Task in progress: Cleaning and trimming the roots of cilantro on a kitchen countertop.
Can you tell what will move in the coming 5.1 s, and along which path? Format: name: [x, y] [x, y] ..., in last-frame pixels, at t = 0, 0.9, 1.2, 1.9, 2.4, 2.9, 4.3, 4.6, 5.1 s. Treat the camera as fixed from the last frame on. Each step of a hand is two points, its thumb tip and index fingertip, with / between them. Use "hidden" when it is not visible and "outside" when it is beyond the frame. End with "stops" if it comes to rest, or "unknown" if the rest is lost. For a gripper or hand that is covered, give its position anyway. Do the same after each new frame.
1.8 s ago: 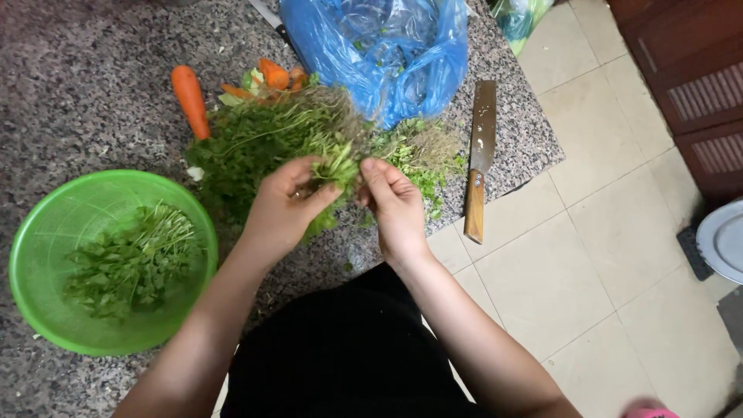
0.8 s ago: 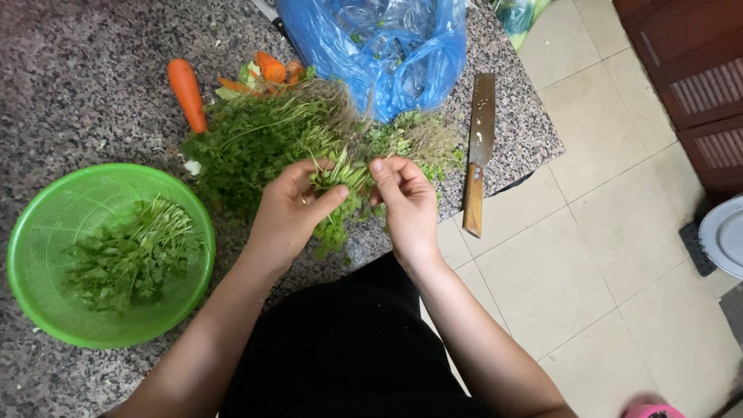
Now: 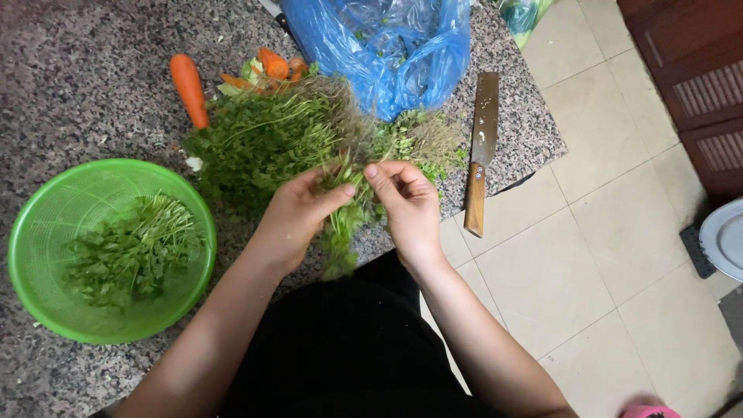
small bunch of cilantro: [344, 200] [337, 205] [335, 201] [308, 189] [346, 201] [348, 203] [349, 206] stops
left hand: [347, 192]/[345, 174] [340, 194]/[344, 185] [343, 196]/[342, 186] [299, 163]/[306, 160] [330, 177]/[338, 168] [346, 195]/[344, 173] [339, 195]/[344, 180] [348, 196]/[338, 167] [370, 201]/[367, 188]
right hand: [373, 173]/[372, 173] [367, 180]/[359, 177] [364, 183]/[357, 182] [385, 175]/[375, 176] [365, 179]/[356, 179] [361, 184]/[353, 178] [356, 188]/[353, 188] [359, 188]/[353, 185] [366, 185]/[362, 176]

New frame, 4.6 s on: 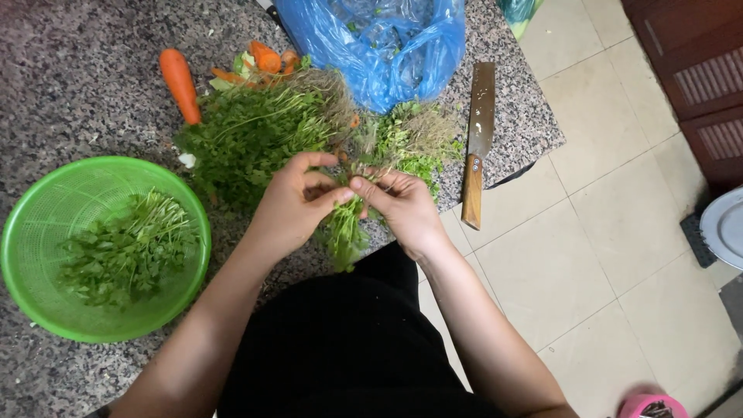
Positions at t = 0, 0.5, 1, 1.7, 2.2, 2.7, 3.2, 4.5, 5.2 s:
wooden-handled kitchen knife: [478, 144] [478, 144] [478, 144] [488, 140] [467, 130] [427, 161] [451, 129] [483, 141] [483, 141]
small bunch of cilantro: [347, 203] [351, 201] [347, 196] [364, 170] [379, 150] [375, 152] [365, 160] [369, 195] [370, 202]
left hand: [346, 193]/[335, 163] [367, 197]/[364, 184] [357, 188]/[361, 189] [379, 167]/[363, 175] [397, 146]/[382, 153] [378, 152]/[379, 147] [379, 153]/[372, 154] [378, 191]/[365, 194] [390, 203]/[382, 168]
right hand: [356, 185]/[350, 181] [363, 181]/[359, 172] [379, 169]/[374, 164] [460, 169]/[488, 155] [455, 196]/[468, 179] [428, 215]/[436, 197] [439, 193]/[448, 177] [420, 160]/[417, 154] [390, 172]/[387, 179]

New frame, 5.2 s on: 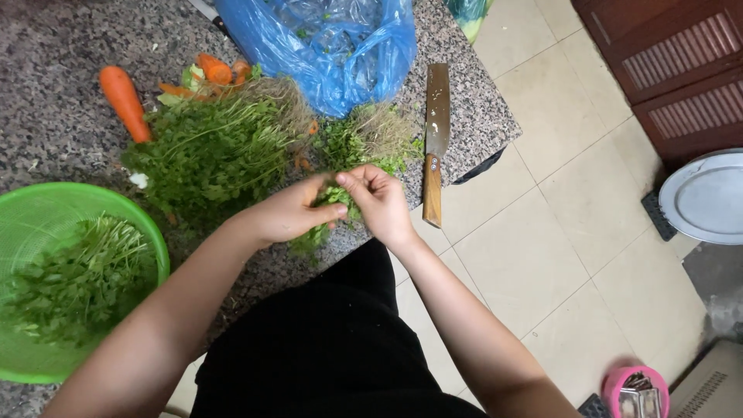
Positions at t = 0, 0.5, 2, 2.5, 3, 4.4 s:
small bunch of cilantro: [326, 211] [324, 211] [309, 195] [307, 192] [299, 197] hidden
left hand: [344, 211]/[336, 176] [336, 196]/[330, 220] [315, 189]/[310, 205] [313, 189]/[305, 196] [299, 196]/[289, 201] [258, 191]/[258, 174]
right hand: [342, 180]/[341, 187] [342, 178]/[341, 179] [390, 150]/[383, 164] [395, 143]/[387, 157] [371, 152]/[357, 167] [361, 176]/[351, 176]

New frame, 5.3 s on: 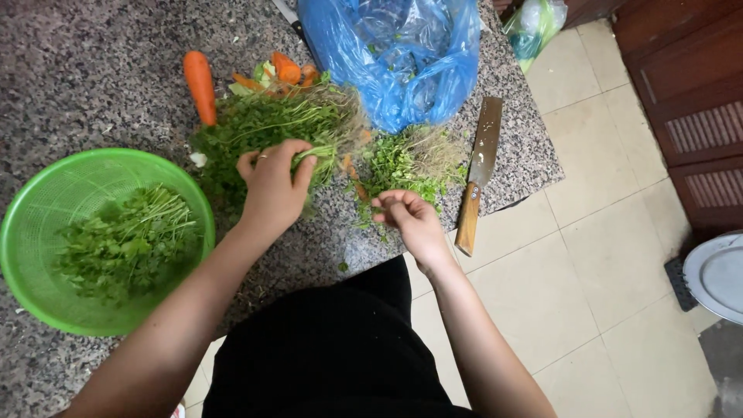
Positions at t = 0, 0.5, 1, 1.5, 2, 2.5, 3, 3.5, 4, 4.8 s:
wooden-handled kitchen knife: [479, 174] [479, 174] [479, 174] [479, 174] [479, 174] [479, 174] [479, 174] [487, 169] [442, 165] [432, 157]
small bunch of cilantro: [311, 160] [333, 187] [332, 189] [339, 193] [348, 200] [364, 199] [368, 194] [389, 175] [393, 170] [396, 179]
left hand: [313, 161]/[308, 151] [330, 180]/[343, 178] [334, 185]/[344, 188] [334, 176]/[346, 184] [345, 190]/[356, 192] [361, 204]/[368, 187] [372, 198]/[376, 207] [413, 160]/[398, 160] [410, 153]/[400, 161] [411, 173]/[406, 178]
right hand: [390, 199]/[380, 199] [366, 176]/[356, 173] [393, 174]/[385, 178] [399, 180]/[381, 193] [384, 187]/[382, 173] [386, 184]/[395, 164] [418, 187]/[425, 170] [471, 213]/[494, 195] [444, 223]/[456, 204] [430, 210]/[440, 193]

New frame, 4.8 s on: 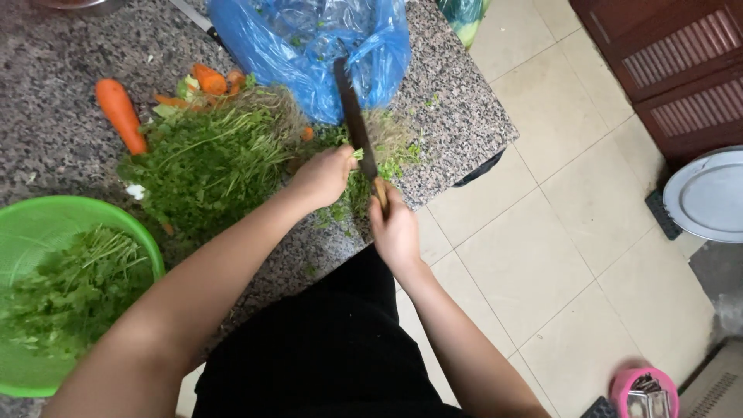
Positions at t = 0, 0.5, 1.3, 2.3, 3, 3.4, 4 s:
wooden-handled kitchen knife: [362, 145] [440, 142] [433, 151] stops
small bunch of cilantro: [337, 174] [323, 186] [311, 208] [311, 209] [300, 217] [290, 219] [97, 256]
left hand: [349, 165]/[347, 171] [332, 188]/[342, 176] [325, 209]/[340, 202] [320, 211]/[330, 211] [307, 219]/[330, 190] [300, 228]/[308, 232] [127, 217]/[140, 197]
right hand: [374, 199]/[382, 180] [433, 184]/[456, 164] [330, 189]/[330, 189] [364, 155]/[354, 177] [363, 163]/[355, 166] [336, 180]/[330, 184] [320, 188]/[317, 179]

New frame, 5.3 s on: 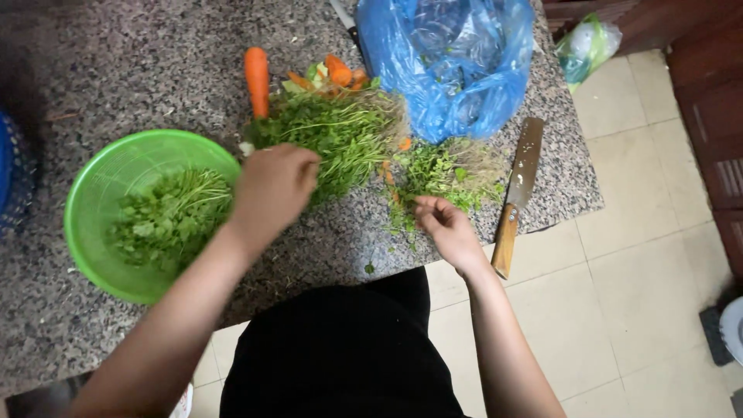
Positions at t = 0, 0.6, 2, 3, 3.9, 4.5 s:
wooden-handled kitchen knife: [518, 195] [518, 195] [518, 195] [518, 195] [519, 190] [469, 185]
leafy bunch of cilantro: hidden [356, 146] [305, 137] [422, 212] [411, 205] [414, 182]
left hand: [312, 165]/[314, 164] [357, 153]/[353, 136] [300, 108]/[318, 106] [428, 209]/[429, 204] [432, 204]/[423, 202] [438, 178]/[419, 188]
right hand: [422, 211]/[416, 200] [431, 226]/[425, 213] [367, 191]/[352, 133] [471, 191]/[462, 186] [508, 217]/[524, 206] [481, 240]/[492, 221]

